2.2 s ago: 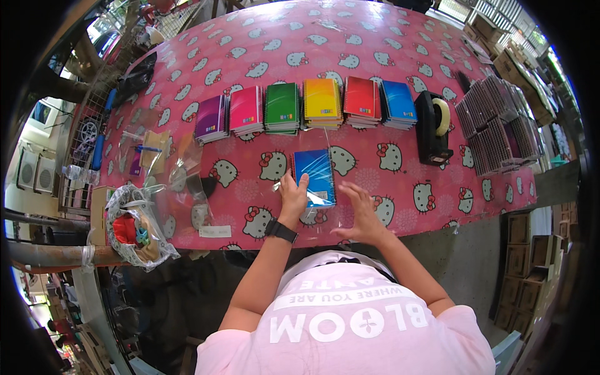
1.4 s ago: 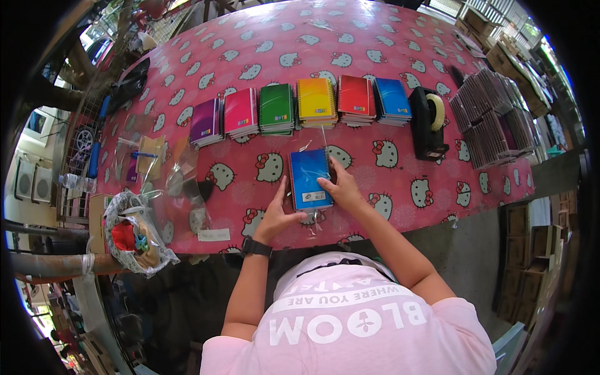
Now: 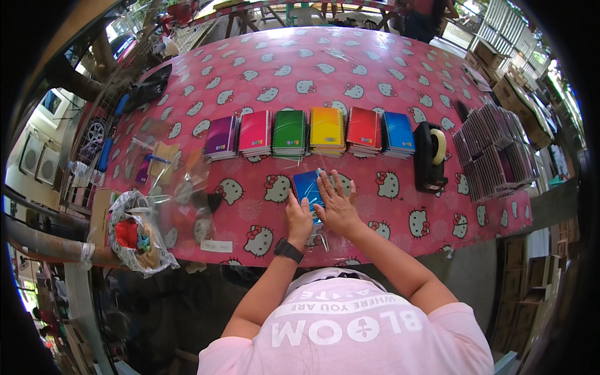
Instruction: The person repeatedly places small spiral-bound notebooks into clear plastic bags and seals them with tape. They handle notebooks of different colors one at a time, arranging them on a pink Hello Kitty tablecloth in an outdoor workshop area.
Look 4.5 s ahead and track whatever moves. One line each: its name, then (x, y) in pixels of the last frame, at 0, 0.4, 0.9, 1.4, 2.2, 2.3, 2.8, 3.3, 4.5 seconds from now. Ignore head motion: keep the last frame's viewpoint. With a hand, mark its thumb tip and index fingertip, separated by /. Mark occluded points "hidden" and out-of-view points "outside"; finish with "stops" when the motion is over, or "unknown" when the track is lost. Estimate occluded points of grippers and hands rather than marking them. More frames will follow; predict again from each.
stack of spiral notebooks with blue top cover: (309, 194) (312, 195) (312, 196) (315, 194) (317, 197) stops
clear plastic wrapper: (315, 201) (305, 202) (295, 200) (313, 205) (316, 204) (318, 206) (320, 209) (317, 206) (318, 202)
left hand: (305, 197)/(291, 189) (260, 198)/(253, 198) (283, 217)/(277, 212) (316, 217)/(312, 206) (292, 202)/(289, 182) (305, 213)/(304, 194) (313, 214)/(305, 183) (317, 215)/(318, 185) (320, 212)/(319, 181)
right hand: (316, 205)/(322, 177) (318, 202)/(323, 175) (316, 206)/(307, 196) (292, 201)/(314, 202) (310, 196)/(316, 200) (311, 199)/(314, 199) (321, 226)/(318, 183) (311, 226)/(316, 172) (383, 187)/(387, 181)

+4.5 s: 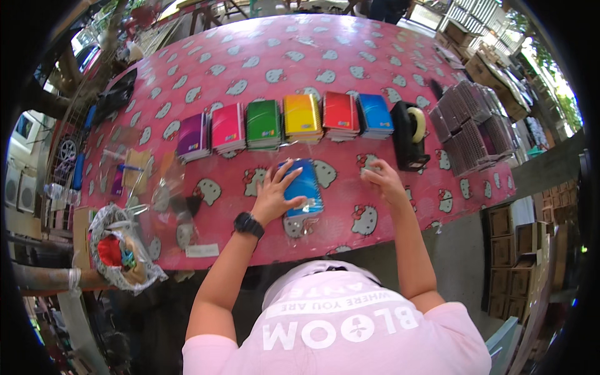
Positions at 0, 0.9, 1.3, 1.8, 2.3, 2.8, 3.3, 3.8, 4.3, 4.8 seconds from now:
stack of spiral notebooks with blue top cover: (300, 188) (313, 194) (319, 196) (318, 198) (321, 201) (324, 198) (320, 197) (321, 201) (321, 199) (323, 195)
clear plastic wrapper: (300, 192) (313, 194) (320, 190) (319, 191) (321, 196) (325, 191) (320, 190) (321, 192) (322, 191) (323, 188)
left hand: (303, 203)/(299, 171) (300, 214)/(288, 182) (324, 218)/(305, 182) (280, 217)/(288, 199) (302, 226)/(319, 196) (305, 232)/(329, 204) (304, 231)/(328, 204) (304, 231)/(329, 204) (311, 233)/(327, 200) (323, 215)/(311, 177)
right hand: (366, 170)/(369, 163) (330, 215)/(330, 178) (336, 214)/(345, 176) (344, 224)/(324, 208) (353, 232)/(322, 215) (350, 192)/(329, 167) (416, 145)/(418, 149) (365, 168)/(364, 175) (351, 192)/(363, 178) (341, 164)/(340, 161)

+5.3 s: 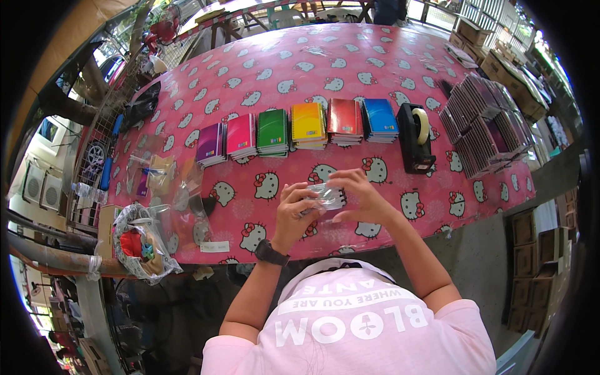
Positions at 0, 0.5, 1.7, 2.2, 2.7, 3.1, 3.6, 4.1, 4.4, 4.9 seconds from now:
stack of spiral notebooks with blue top cover: (322, 199) (322, 204) (323, 202) (326, 200) (350, 187) (355, 203) stops
clear plastic wrapper: (322, 197) (322, 202) (323, 202) (326, 200) (356, 185) (355, 200) stops
left hand: (321, 211)/(320, 199) (324, 214)/(315, 191) (338, 235)/(333, 198) (336, 233)/(320, 192) (345, 218)/(316, 166) (338, 192)/(316, 156) (302, 204)/(313, 191) (322, 237)/(349, 212) (326, 230)/(360, 210) (326, 227)/(361, 209)
right hand: (334, 212)/(333, 192) (322, 192)/(326, 188) (341, 179)/(343, 178) (333, 190)/(345, 188) (360, 216)/(361, 196) (370, 183)/(368, 169) (399, 199)/(390, 191) (386, 226)/(357, 218) (385, 232)/(359, 222) (422, 147)/(424, 150)

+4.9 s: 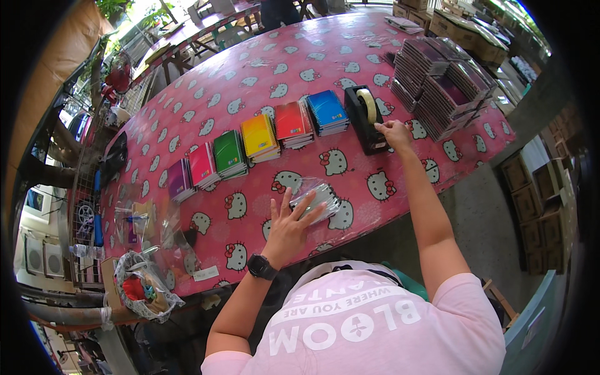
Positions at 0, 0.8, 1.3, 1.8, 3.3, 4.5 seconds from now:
left hand: (297, 231)/(324, 205) (303, 235)/(325, 205) (308, 190)/(299, 174) (306, 206)/(300, 184) (308, 194)/(277, 168) (335, 234)/(326, 200)
right hand: (379, 125)/(382, 127) (310, 207)/(326, 191) (321, 196)/(317, 186) (320, 213)/(307, 196) (321, 197)/(323, 189) (381, 151)/(381, 155)

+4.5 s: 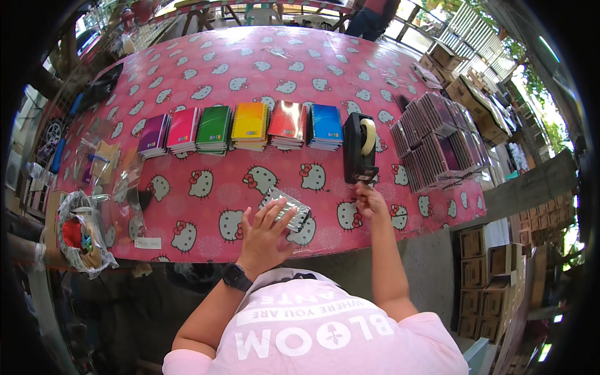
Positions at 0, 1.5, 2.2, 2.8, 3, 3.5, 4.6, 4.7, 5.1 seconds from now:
stack of spiral notebooks with blue top cover: (286, 211) (396, 178) hidden hidden hidden hidden hidden hidden hidden
clear plastic wrapper: (286, 211) (396, 178) hidden hidden hidden hidden hidden hidden hidden
clear plastic wrapper: hidden hidden (113, 205) (114, 208) (109, 214) (98, 226) (218, 203) (207, 199) (204, 190)
left hand: (292, 246)/(296, 211) (383, 195)/(366, 162) (202, 220)/(199, 212) (115, 299)/(121, 290) (117, 266)/(123, 260) (136, 227)/(129, 219) (214, 209)/(206, 192) (205, 205)/(196, 188) (211, 224)/(217, 207)
right hand: (360, 183)/(359, 186) (379, 207)/(421, 181) (300, 162)/(299, 153) (147, 228)/(144, 222) (145, 227)/(144, 223) (139, 212)/(140, 214) (266, 206)/(261, 196) (258, 210)/(254, 194) (245, 167)/(246, 165)

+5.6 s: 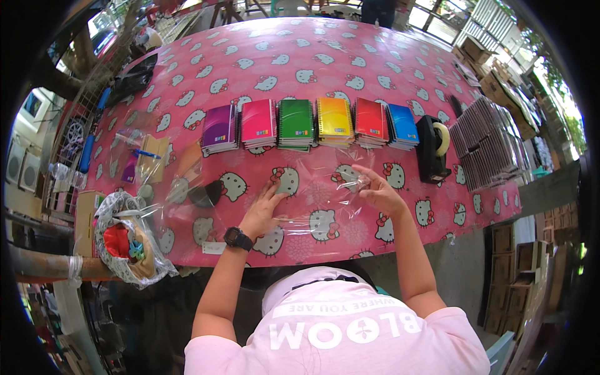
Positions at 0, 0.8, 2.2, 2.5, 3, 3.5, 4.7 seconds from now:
clear plastic wrapper: (317, 199) (304, 195) (269, 205) stops
pair of purple spiral notebooks: (218, 126) (218, 126) (216, 132) (202, 138) (295, 201) (292, 201) (314, 214)
pair of pink spiral notebooks: (258, 120) (258, 120) (258, 120) (258, 120) (256, 122) (258, 129) (291, 211)
pair of green spiral notebooks: (295, 119) (295, 119) (295, 119) (295, 119) (295, 119) (295, 119) (293, 165)
left hand: (284, 217)/(286, 194) (292, 213)/(295, 192) (221, 204)/(214, 191) (208, 186)/(184, 175) (291, 198)/(283, 189) (278, 194)/(280, 190) (261, 178)/(283, 181)
right hand: (358, 191)/(354, 174) (332, 215)/(341, 183) (220, 151)/(218, 145) (218, 144)/(219, 138) (268, 141)/(266, 134) (275, 124)/(274, 119) (305, 149)/(305, 144)

